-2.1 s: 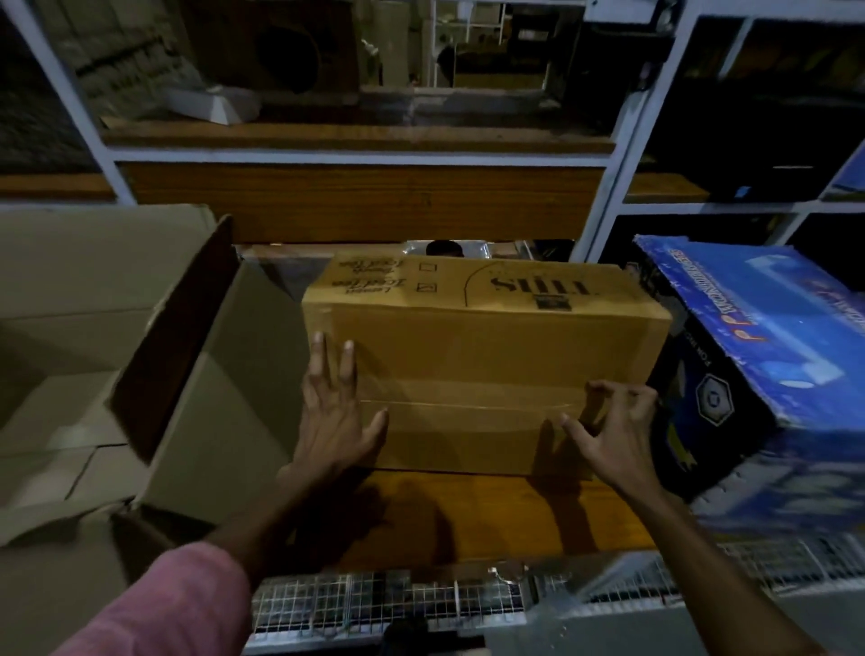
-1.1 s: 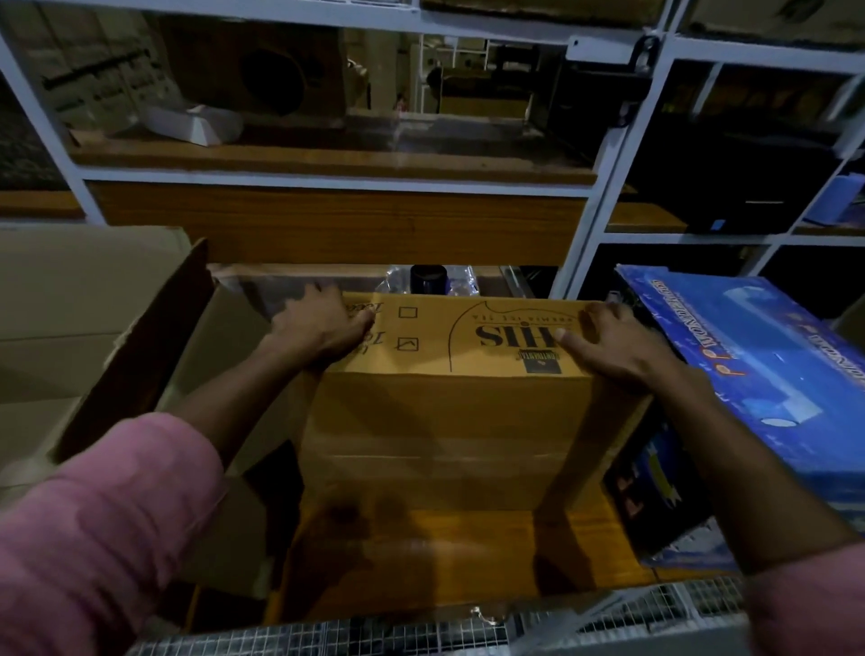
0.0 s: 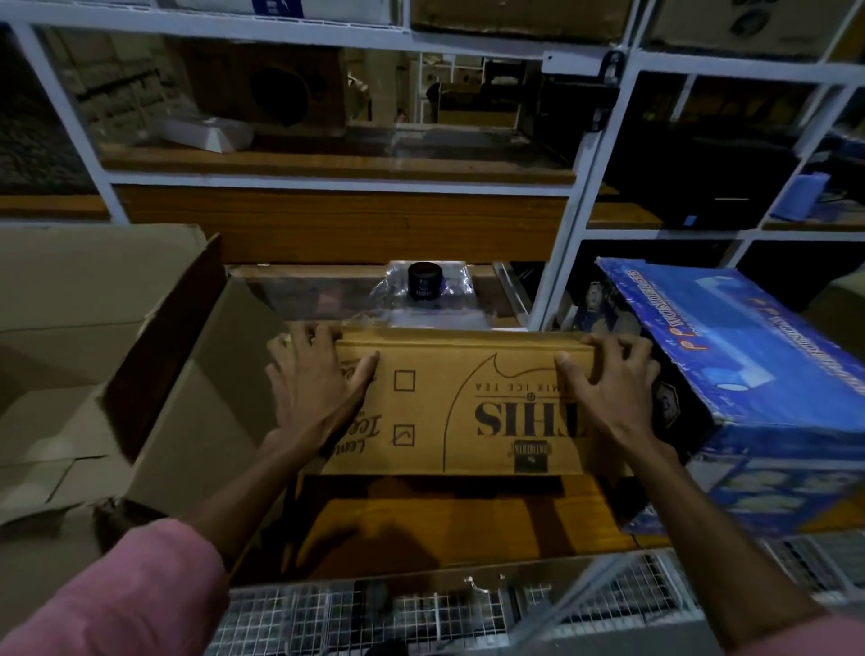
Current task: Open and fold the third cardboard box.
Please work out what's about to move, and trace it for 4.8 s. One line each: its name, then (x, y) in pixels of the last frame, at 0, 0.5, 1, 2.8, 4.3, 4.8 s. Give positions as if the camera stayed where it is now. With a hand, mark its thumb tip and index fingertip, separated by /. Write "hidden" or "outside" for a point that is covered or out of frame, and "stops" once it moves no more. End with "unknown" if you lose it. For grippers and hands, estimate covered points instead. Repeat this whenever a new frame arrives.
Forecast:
yellow-brown iced tea cardboard box: (459, 403) (444, 412) (441, 409) (439, 417) (422, 414) (397, 416)
left hand: (373, 353)/(338, 344) (357, 460)/(337, 449) (372, 448)/(360, 425) (450, 489)/(434, 485) (381, 488)/(378, 466) (375, 489)/(375, 467)
right hand: (561, 358)/(588, 341) (543, 469)/(564, 457) (506, 452)/(521, 440) (452, 476)/(459, 472) (527, 450)/(550, 420) (528, 454)/(541, 441)

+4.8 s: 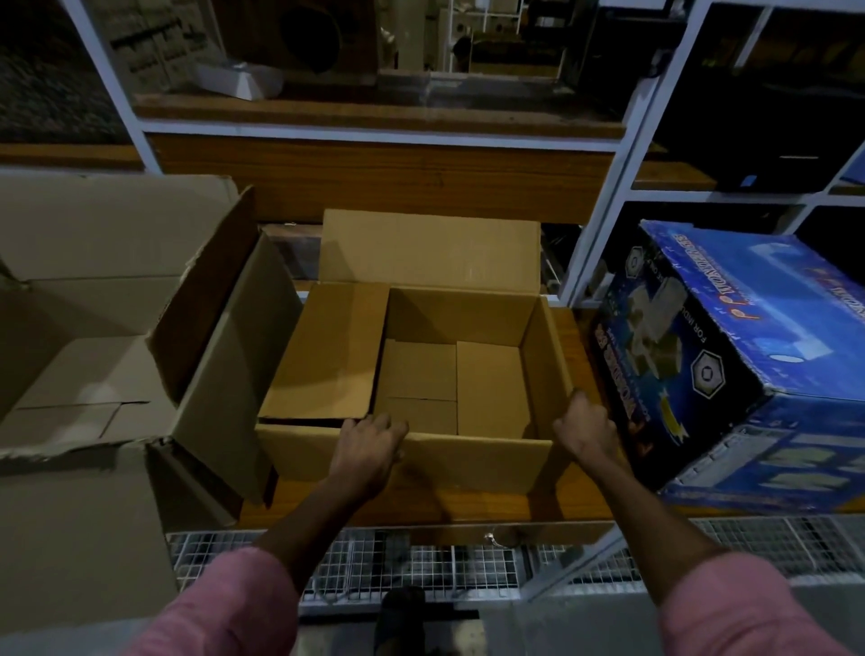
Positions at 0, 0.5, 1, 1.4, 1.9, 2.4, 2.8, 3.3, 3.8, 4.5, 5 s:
yellow-brown iced tea cardboard box: (426, 376) (465, 383) (465, 384) (469, 389) (469, 392) (464, 399) (471, 408) (473, 406) (473, 401) (473, 409) (476, 402)
left hand: (404, 445)/(404, 424) (453, 455)/(451, 435) (458, 459)/(457, 438) (458, 465)/(459, 430) (402, 417)/(379, 396) (390, 424)/(363, 420) (396, 437)/(368, 433) (402, 426)/(379, 418) (418, 409)/(407, 406) (396, 497)/(355, 464) (363, 524)/(342, 467)
right hand: (558, 419)/(571, 407) (613, 426)/(626, 424) (622, 429)/(634, 424) (510, 431)/(510, 439) (476, 452)/(490, 458) (481, 465)/(502, 463) (493, 475)/(513, 478) (498, 454)/(509, 473) (502, 427)/(503, 446) (565, 508)/(586, 461) (570, 509)/(606, 472)

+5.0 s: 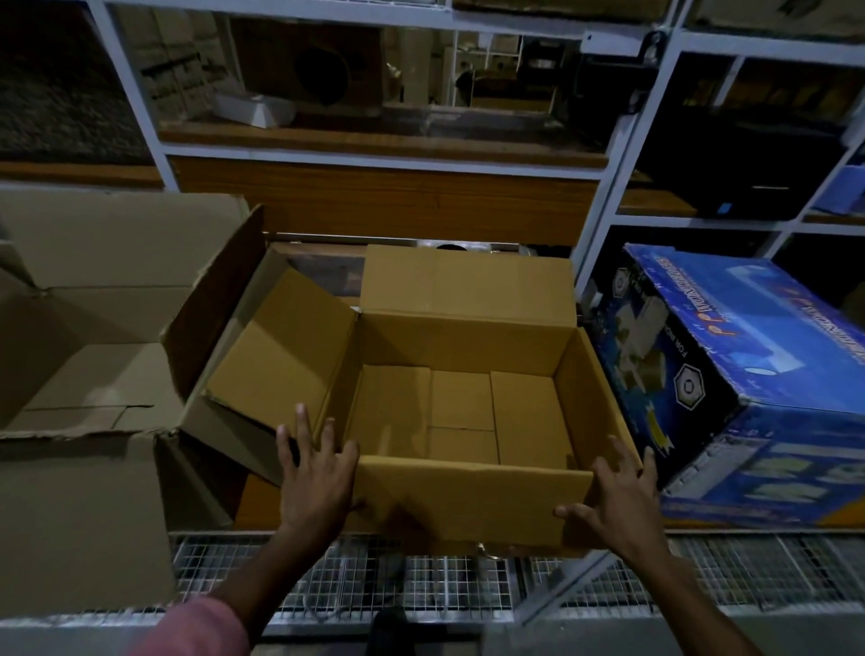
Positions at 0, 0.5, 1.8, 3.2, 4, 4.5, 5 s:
yellow-brown iced tea cardboard box: (466, 408) (475, 375) outside outside outside outside outside
left hand: (355, 524)/(337, 468) (347, 462)/(328, 434) outside outside outside outside outside
right hand: (555, 512)/(590, 478) (576, 479)/(610, 472) (204, 221)/(288, 175) outside outside/(10, 298) outside/(28, 295) outside/(1, 347)

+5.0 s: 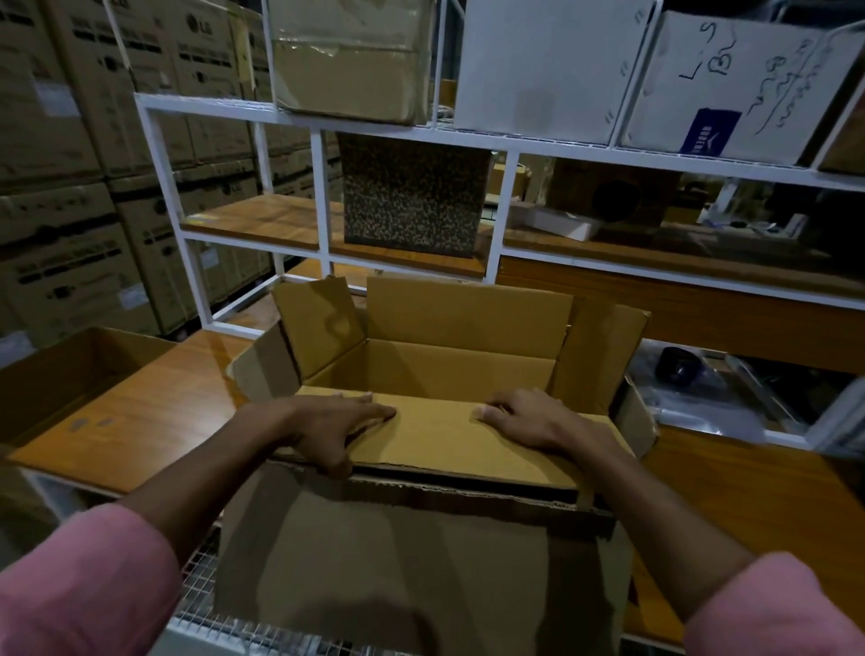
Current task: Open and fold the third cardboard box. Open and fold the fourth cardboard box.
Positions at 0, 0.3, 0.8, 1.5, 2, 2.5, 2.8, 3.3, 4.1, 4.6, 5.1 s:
yellow-brown iced tea cardboard box: (453, 392) (448, 393) (446, 398) (456, 402) (461, 409) (602, 416) stops
left hand: (345, 472)/(393, 405) (336, 460)/(379, 428) (353, 460)/(357, 467) (390, 449)/(388, 451) (395, 456)/(420, 446) (678, 467)/(682, 419) (837, 508)/(859, 452) outside outside outside outside
right hand: (473, 404)/(483, 411) (460, 419)/(478, 436) (475, 435)/(497, 464) (527, 434)/(553, 479) (529, 461)/(542, 483) (718, 434)/(711, 426) outside outside outside outside outside

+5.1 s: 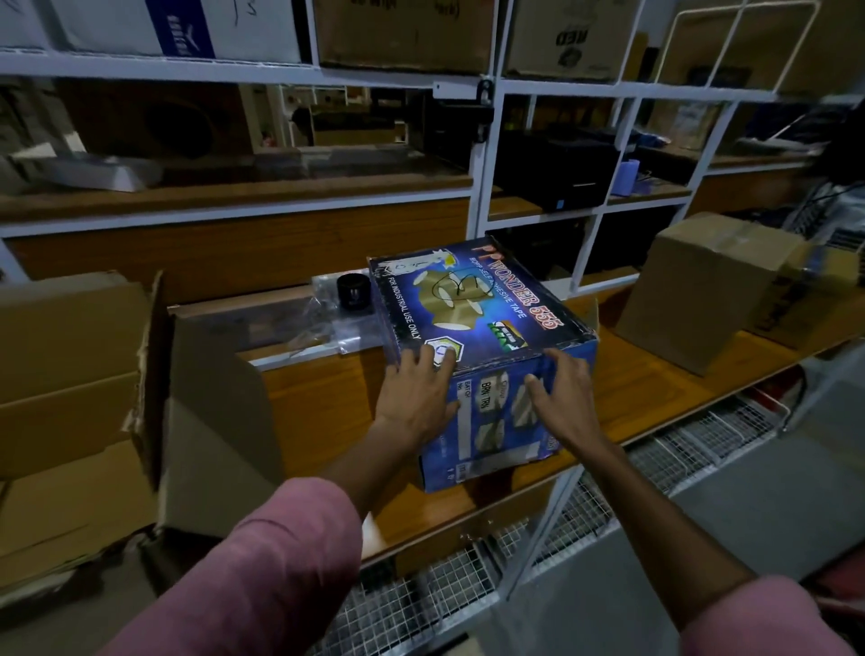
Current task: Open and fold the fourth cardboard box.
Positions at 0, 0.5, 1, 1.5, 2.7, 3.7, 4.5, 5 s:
blue Wonder 555 tape box: (484, 352) (446, 340) (433, 331) (436, 336) (444, 360) (455, 347) stops
left hand: (461, 399)/(447, 346) (426, 397)/(402, 352) (442, 374)/(412, 350) (447, 374)/(423, 350) (498, 392)/(486, 366) (417, 322)/(403, 326) (424, 337)/(407, 326) (428, 334)/(414, 324)
right hand: (528, 378)/(547, 352) (509, 310)/(533, 301) (475, 308)/(511, 281) (485, 313)/(511, 272) (543, 367)/(518, 334) (492, 315)/(495, 309) (470, 343)/(459, 334) (453, 327)/(454, 309)

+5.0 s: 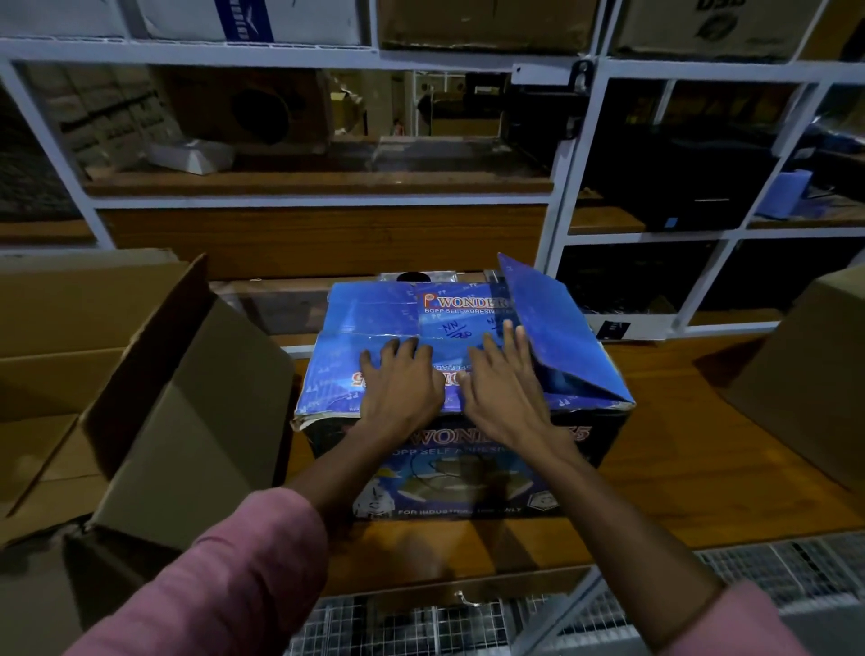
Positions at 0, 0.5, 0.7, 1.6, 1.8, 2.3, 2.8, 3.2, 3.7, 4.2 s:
blue Wonder 555 tape box: (459, 395) (456, 399) (458, 396) (463, 406) (463, 417) (471, 417) (489, 434) stops
left hand: (433, 368)/(426, 352) (447, 365)/(436, 351) (456, 346)/(434, 336) (513, 374)/(497, 398) (491, 452)/(493, 422) (474, 388)/(437, 359) (362, 409)/(339, 346) (372, 382)/(362, 351) (358, 379)/(347, 318) (357, 365)/(353, 343)
right hand: (459, 369)/(473, 344) (572, 352)/(582, 347) (579, 356)/(586, 343) (520, 374)/(512, 374) (508, 449)/(501, 430) (508, 444)/(516, 445) (522, 410)/(530, 446) (443, 346)/(458, 286) (441, 326)/(443, 296) (460, 358)/(453, 340)

